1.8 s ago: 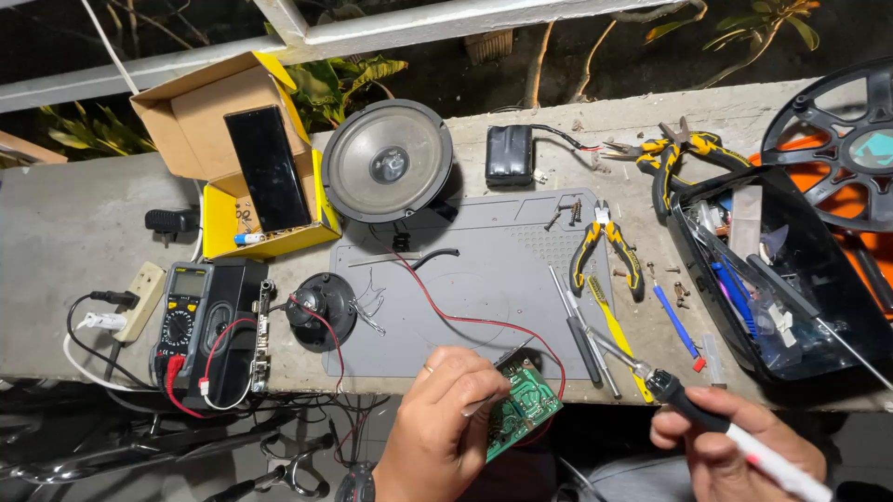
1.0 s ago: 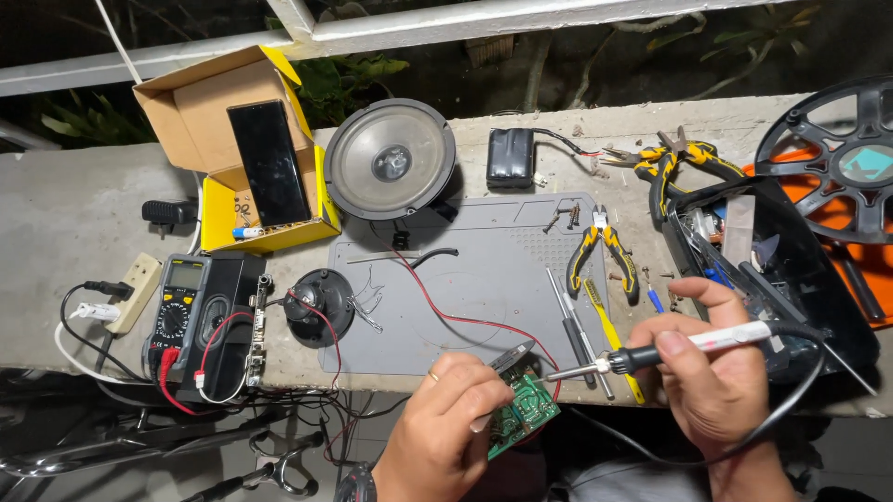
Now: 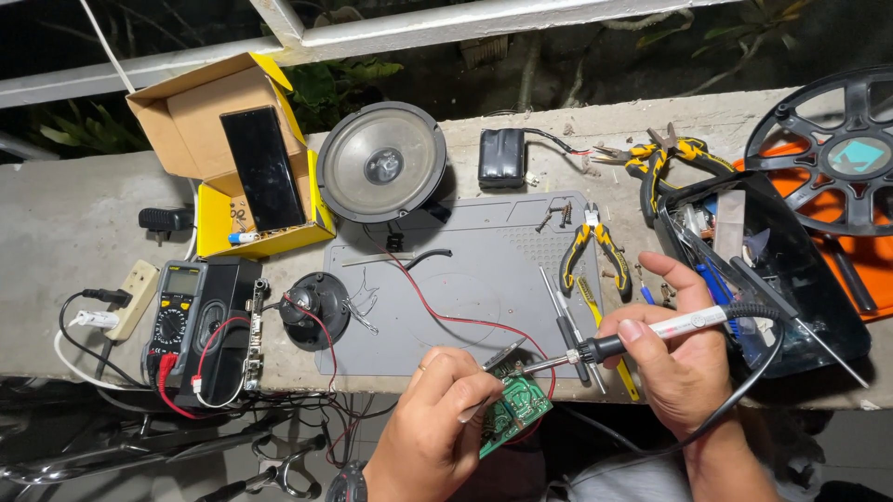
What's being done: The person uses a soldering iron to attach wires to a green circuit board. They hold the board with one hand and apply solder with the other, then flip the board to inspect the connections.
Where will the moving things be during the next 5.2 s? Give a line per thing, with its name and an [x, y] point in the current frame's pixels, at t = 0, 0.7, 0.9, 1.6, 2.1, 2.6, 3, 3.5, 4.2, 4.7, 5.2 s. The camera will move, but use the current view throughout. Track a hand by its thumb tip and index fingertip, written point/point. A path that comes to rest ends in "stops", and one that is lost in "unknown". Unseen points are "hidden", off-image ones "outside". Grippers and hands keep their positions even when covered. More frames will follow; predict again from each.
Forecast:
black and white soldering iron: [631, 340] [632, 343] [632, 341] [626, 340] [623, 339] [621, 335] [617, 332] [617, 334] [705, 344] [701, 395] [593, 390]
right hand: [623, 323]/[644, 261] [624, 325]/[643, 263] [626, 323]/[643, 264] [617, 325]/[635, 262] [613, 324]/[627, 262] [610, 324]/[627, 263] [605, 324]/[623, 264] [605, 324]/[623, 264] [708, 328]/[720, 268] [672, 397]/[637, 384] [547, 399]/[561, 377]

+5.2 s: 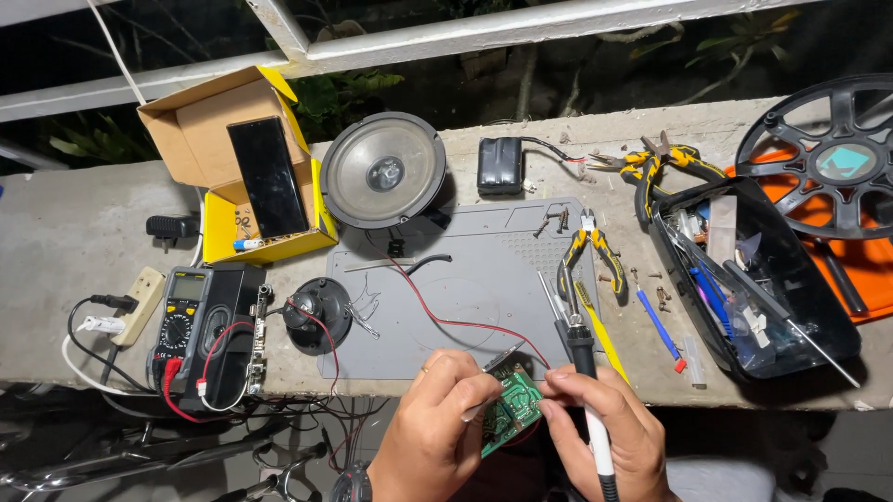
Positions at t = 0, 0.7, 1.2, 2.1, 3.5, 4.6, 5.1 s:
black and white soldering iron: [589, 390] [578, 368] [572, 363] [573, 385] [569, 390] [539, 425] [543, 431]
green circuit board with black panel: [509, 407] [508, 404] [505, 402] [503, 400] [501, 404] [494, 418] [493, 418]
silver tweezers: [473, 411] [475, 414] [469, 398] [456, 387] [457, 387] [413, 317] [489, 270]
red and black speaker wire: [467, 323] [467, 320] [466, 319] [466, 323] [464, 323] [474, 320] [491, 325]
left hand: [478, 396]/[495, 389] [472, 391]/[498, 387] [479, 381]/[488, 378] [473, 387]/[480, 377] [468, 389]/[477, 381] [416, 328]/[410, 318] [477, 282]/[467, 250]
right hand: [544, 400]/[557, 377] [542, 392]/[556, 369] [537, 386]/[551, 364] [540, 387]/[549, 360] [541, 390]/[551, 363] [543, 398]/[549, 372] [543, 396]/[547, 378]

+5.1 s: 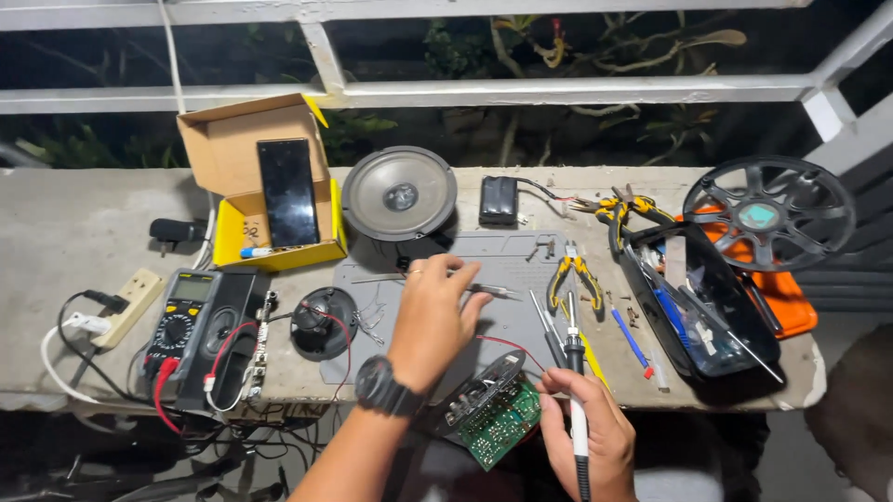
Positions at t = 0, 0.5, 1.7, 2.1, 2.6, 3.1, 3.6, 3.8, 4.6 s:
black and white soldering iron: [576, 388] [572, 405] outside outside [27, 316] [29, 318] stops
green circuit board with black panel: [498, 418] [507, 408] [465, 370] [465, 370] [465, 370] [465, 370] [498, 389] [484, 391] [454, 448]
red and black speaker wire: [491, 339] [477, 339] [472, 329] [472, 329] [472, 329] [472, 329] [472, 329] [472, 329] [471, 353]
left hand: [487, 295]/[478, 267] [488, 434]/[488, 408] outside/[257, 462] outside [46, 312]/[37, 303] [44, 398]/[93, 400] [491, 433]/[460, 371] [453, 420]/[446, 369] outside/[453, 427]
right hand: [545, 395]/[551, 376] [548, 403]/[547, 386] outside/[237, 468] [267, 478]/[243, 421] [285, 436]/[243, 416] [512, 421]/[509, 409] [530, 452]/[527, 424] [536, 453]/[536, 419] [520, 411]/[521, 373]

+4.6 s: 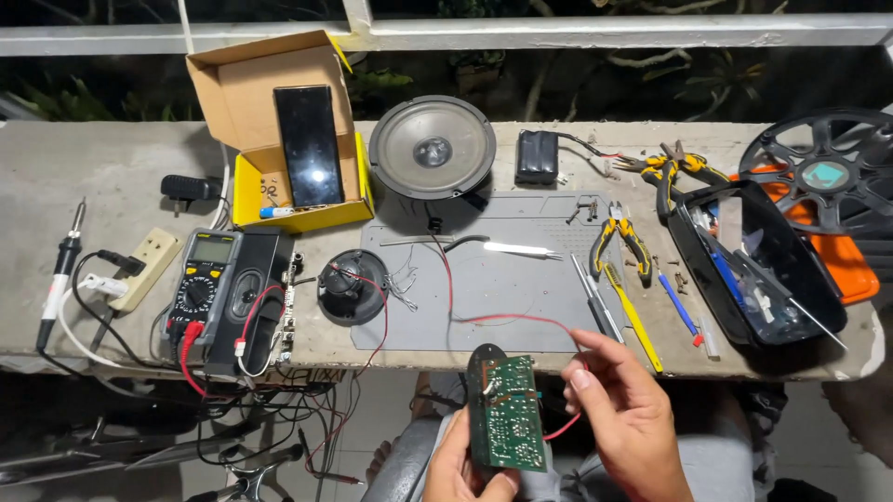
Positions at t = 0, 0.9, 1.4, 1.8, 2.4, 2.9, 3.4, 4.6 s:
green circuit board with black panel: [509, 411] [507, 399] [502, 399] [508, 398] [511, 387] [514, 383] [516, 389] [508, 321]
red and black speaker wire: [513, 317] [497, 274] [488, 274] [488, 274] [494, 273] [495, 271] [492, 269] [475, 240]
left hand: [514, 470]/[501, 391] [478, 428]/[493, 423] [477, 444]/[485, 453] [482, 447]/[491, 453] [486, 438]/[497, 422] [508, 449]/[496, 426] [503, 443]/[490, 441] [513, 436]/[513, 400]
right hand: [577, 375]/[575, 336] [555, 389]/[533, 369] [550, 378]/[525, 366] [552, 373]/[528, 365] [557, 363]/[534, 360] [557, 358]/[535, 355] [569, 368]/[546, 359] [560, 317]/[550, 301]

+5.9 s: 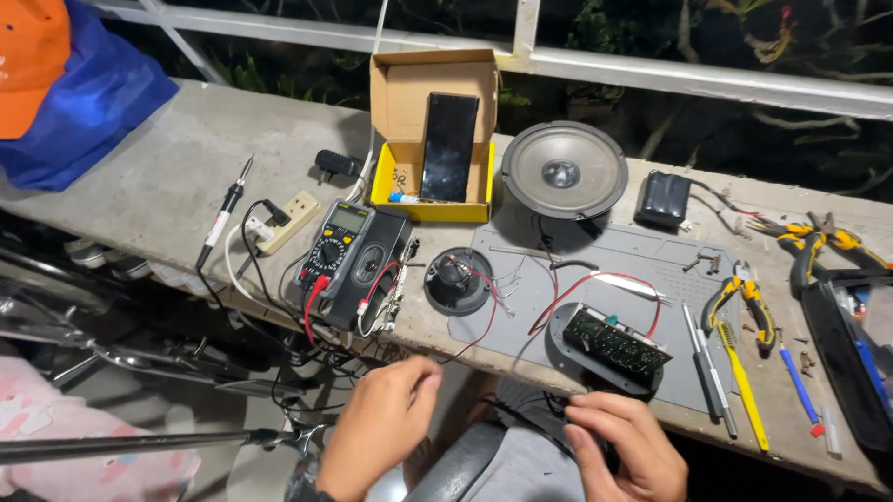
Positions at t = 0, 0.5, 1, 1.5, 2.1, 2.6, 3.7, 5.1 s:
black and white soldering iron: [223, 213] [223, 213] [223, 213] [212, 211] [552, 456] [758, 483] [732, 426] [710, 384]
green circuit board with black panel: [613, 349] [613, 349] [613, 349] [613, 349] [613, 349] [613, 349] [609, 356] [605, 369]
red and black speaker wire: [586, 278] [586, 278] [586, 278] [586, 278] [586, 278] [586, 278] [563, 261] [515, 280]
left hand: [435, 381]/[437, 381] [457, 385]/[455, 397] [333, 328]/[346, 307] [209, 231]/[205, 231] outside/[509, 474] [563, 407]/[565, 388] [575, 391]/[578, 385] [636, 431]/[636, 431]
right hand: [568, 419]/[568, 412] [498, 432]/[493, 411] [512, 405]/[507, 397] [487, 407]/[486, 403] [540, 462]/[529, 446] [700, 466]/[721, 453] [665, 403]/[704, 399] [651, 375]/[684, 355]

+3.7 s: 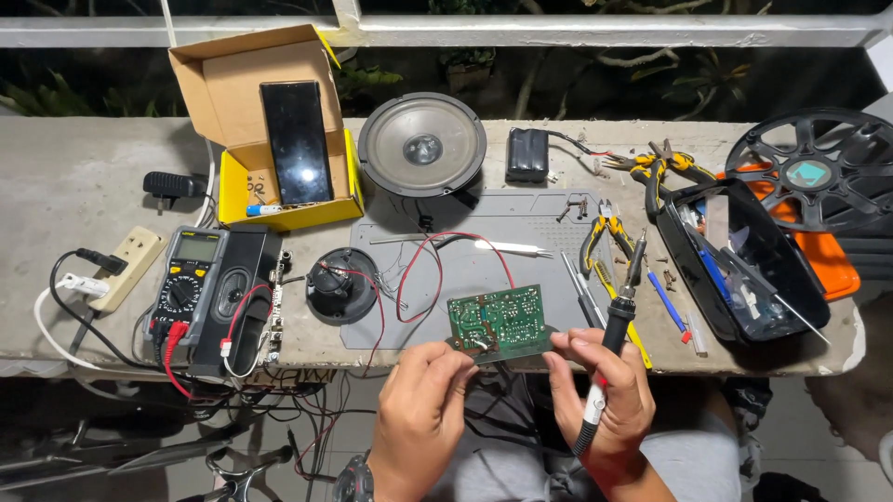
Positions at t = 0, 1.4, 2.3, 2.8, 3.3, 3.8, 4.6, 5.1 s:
black and white soldering iron: [607, 360] [579, 327] [566, 326] [529, 343] [523, 344] [523, 348] [553, 368] [554, 369]
green circuit board with black panel: [498, 322] [494, 336] [491, 342] [470, 352] [468, 365] [467, 367] [488, 384] [489, 383]
red and black speaker wire: [428, 240] [380, 273] [396, 333] [378, 341] [383, 343] [380, 341] [366, 349] [367, 351]
thin red tweeter wire: [382, 314] [382, 314] [382, 314] [394, 300] [359, 294] [377, 284] [387, 285] [392, 283]
left hand: [465, 368]/[467, 362] [521, 393]/[521, 393] [383, 394]/[388, 392] [367, 382]/[361, 388] [383, 387]/[362, 365] [388, 382]/[387, 369] [404, 384]/[401, 371] [414, 387]/[410, 371]
right hand: [550, 354]/[577, 343] [529, 333]/[549, 307] [512, 345]/[531, 311] [479, 366]/[496, 331] [488, 358]/[487, 337] [487, 355]/[486, 336] [512, 366]/[515, 360] [516, 365]/[517, 362]

